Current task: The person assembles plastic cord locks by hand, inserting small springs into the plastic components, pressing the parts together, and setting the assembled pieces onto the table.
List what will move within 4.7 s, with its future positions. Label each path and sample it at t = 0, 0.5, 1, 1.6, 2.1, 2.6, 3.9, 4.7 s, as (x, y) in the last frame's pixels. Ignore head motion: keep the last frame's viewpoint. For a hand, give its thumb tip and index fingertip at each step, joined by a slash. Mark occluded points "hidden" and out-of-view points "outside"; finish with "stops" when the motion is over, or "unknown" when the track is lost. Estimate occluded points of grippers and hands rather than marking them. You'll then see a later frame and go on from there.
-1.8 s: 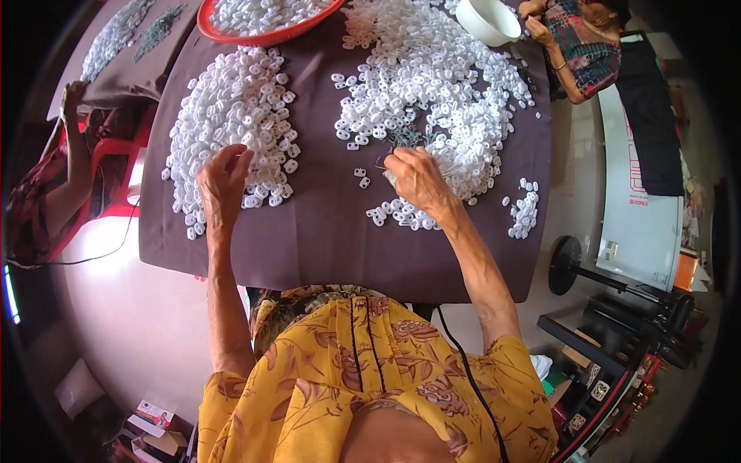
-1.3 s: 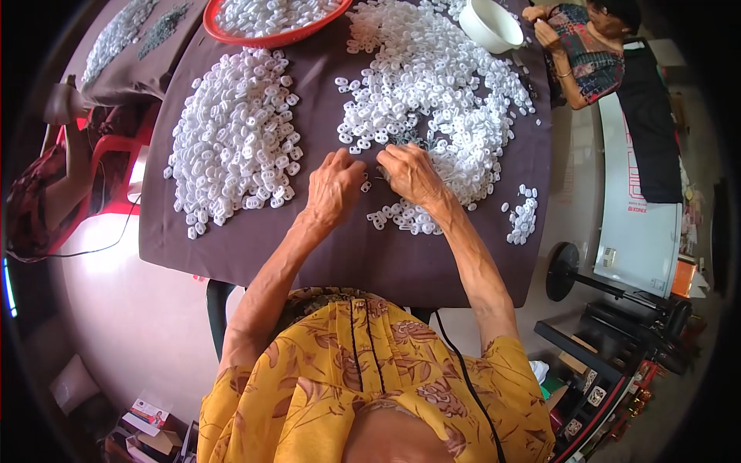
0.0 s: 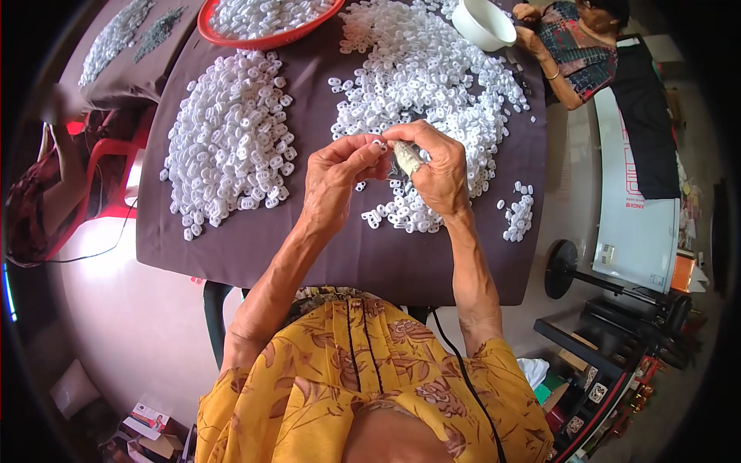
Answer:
white oval cord lock half: (380, 145) (368, 135) (369, 125) (381, 136) (380, 137) (385, 139) (396, 144) (397, 145)
left hand: (376, 145)/(383, 143) (360, 134)/(369, 133) (360, 123)/(371, 122) (387, 138)/(386, 137) (389, 142)/(386, 138) (392, 144)/(394, 140) (399, 150)/(401, 146) (400, 152)/(401, 149)
right hand: (398, 148)/(390, 136) (399, 166)/(385, 152) (371, 163)/(366, 152) (413, 153)/(401, 139) (408, 152)/(406, 141) (413, 148)/(409, 140) stops

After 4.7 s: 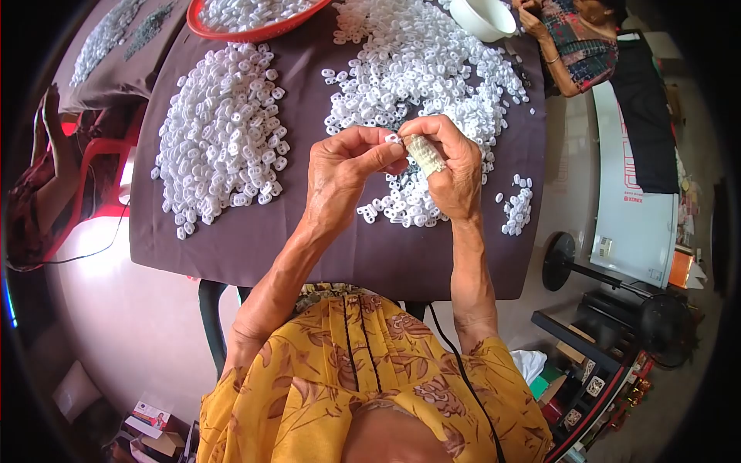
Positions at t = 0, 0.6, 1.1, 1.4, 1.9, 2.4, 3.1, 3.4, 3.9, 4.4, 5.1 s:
white oval cord lock half: (393, 139) (386, 137) (358, 118) hidden hidden hidden (383, 109) (376, 108) (379, 113) stops
white oval cord lock cover: hidden hidden hidden hidden hidden (403, 176) (397, 118) (390, 118) (406, 101) (397, 102) (393, 107)
left hand: (396, 146)/(397, 142) (388, 142)/(389, 142) (355, 120)/(358, 122) (341, 115)/(343, 117) (341, 114)/(343, 117) (351, 120)/(354, 124) (375, 110)/(378, 110) (368, 110)/(373, 109) (381, 116)/(386, 119) stops
right hand: (416, 142)/(407, 137) (407, 141)/(398, 134) (418, 133)/(412, 126) (403, 170)/(403, 165) (408, 195)/(397, 186) (408, 178)/(402, 175) (425, 140)/(408, 112) (416, 134)/(399, 110) (421, 113)/(412, 93) (424, 122)/(404, 93) (409, 119)/(404, 99)

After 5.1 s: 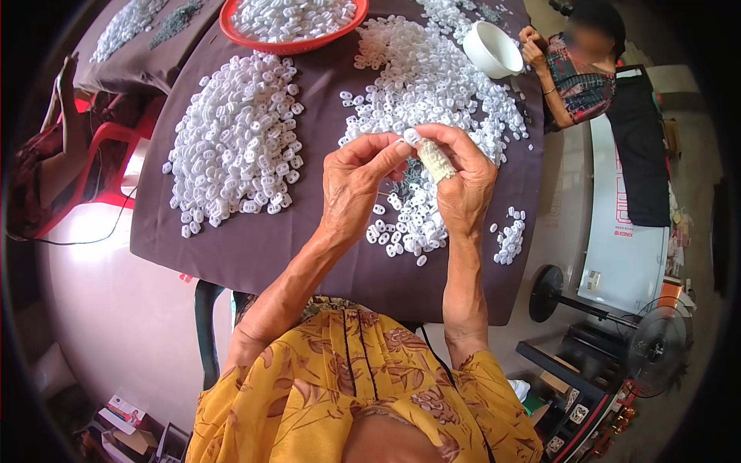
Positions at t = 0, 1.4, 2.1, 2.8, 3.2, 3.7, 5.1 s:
white oval cord lock half: (401, 141) hidden hidden hidden hidden hidden (380, 164)
white oval cord lock cover: (411, 137) (410, 156) hidden hidden hidden hidden (382, 164)
left hand: (404, 145)/(406, 145) (398, 144)/(403, 155) (401, 152)/(403, 162) (402, 160)/(405, 169) (406, 162)/(406, 170) (399, 153)/(400, 164) (383, 169)/(382, 172)
right hand: (424, 150)/(422, 131) (410, 170)/(411, 141) (409, 176)/(412, 152) (407, 183)/(412, 161) (405, 181)/(418, 172) (411, 168)/(413, 166) (389, 170)/(389, 160)

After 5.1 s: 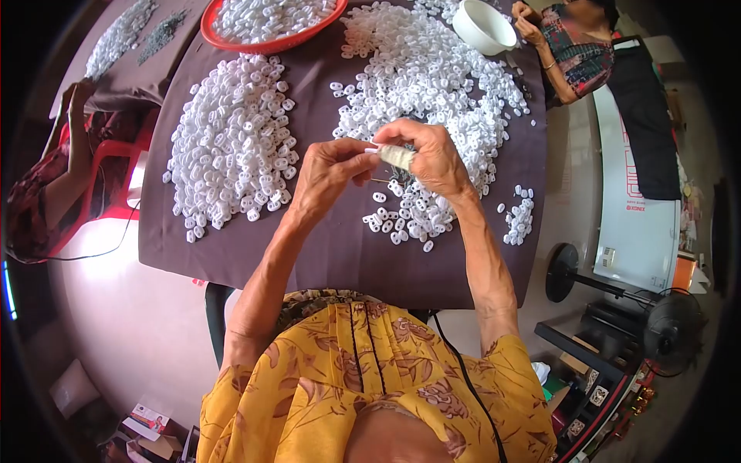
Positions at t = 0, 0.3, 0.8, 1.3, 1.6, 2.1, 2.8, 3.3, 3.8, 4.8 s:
white oval cord lock half: (372, 150) (357, 147) hidden hidden hidden hidden hidden hidden hidden hidden
white oval cord lock cover: (374, 150) (359, 147) hidden hidden hidden hidden hidden hidden hidden hidden
left hand: (375, 155)/(376, 159) (363, 151)/(365, 162) (359, 192)/(352, 188) (385, 163)/(386, 162) (385, 156)/(387, 157) (384, 153)/(383, 157) (369, 179)/(368, 169) (384, 152)/(387, 145) (386, 154)/(390, 146) (386, 151)/(385, 152)
right hand: (382, 156)/(380, 146) (399, 160)/(396, 157) (398, 163)/(391, 158) (395, 163)/(395, 161) (396, 155)/(392, 156) (401, 147)/(397, 146) (402, 172)/(401, 166) (410, 158)/(406, 151) (412, 160)/(410, 152) (425, 169)/(409, 152)

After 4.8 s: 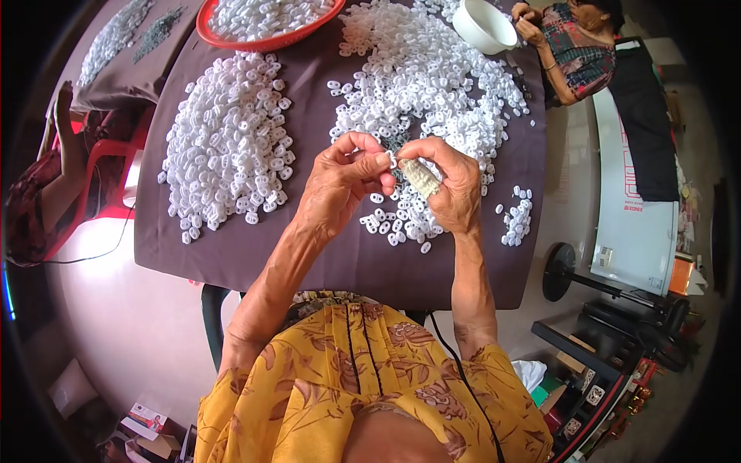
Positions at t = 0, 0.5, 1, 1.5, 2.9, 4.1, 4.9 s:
left hand: (384, 154)/(383, 154) (391, 160)/(392, 151) (391, 156)/(395, 154) (395, 164)/(397, 162) (360, 109)/(366, 111) (393, 134)/(400, 137) (404, 144)/(408, 147)
right hand: (424, 172)/(408, 154) (407, 162)/(407, 151) (418, 162)/(408, 148) (416, 160)/(411, 152) (395, 187)/(391, 181) (429, 135)/(424, 121) (443, 139)/(434, 122)

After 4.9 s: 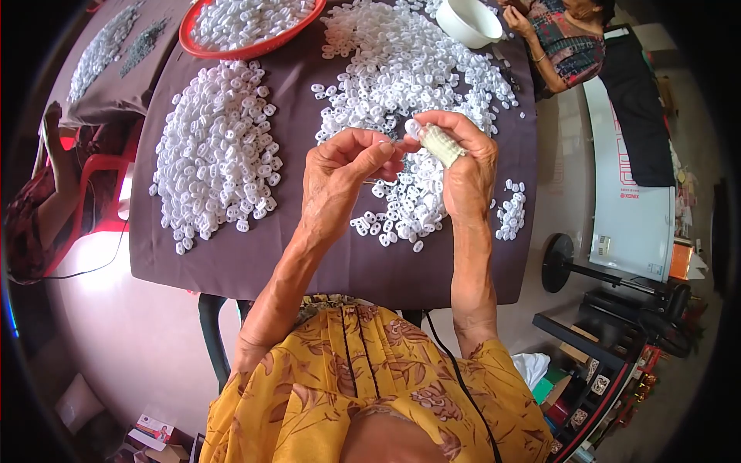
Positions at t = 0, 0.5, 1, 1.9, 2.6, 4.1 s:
white oval cord lock cover: (413, 128) (403, 128) (402, 130) (404, 132) (400, 141) (392, 144)
right hand: (426, 137)/(415, 120) (424, 137)/(407, 117) (423, 139)/(406, 119) (429, 148)/(409, 123) (422, 151)/(405, 132) (399, 157)/(396, 131)

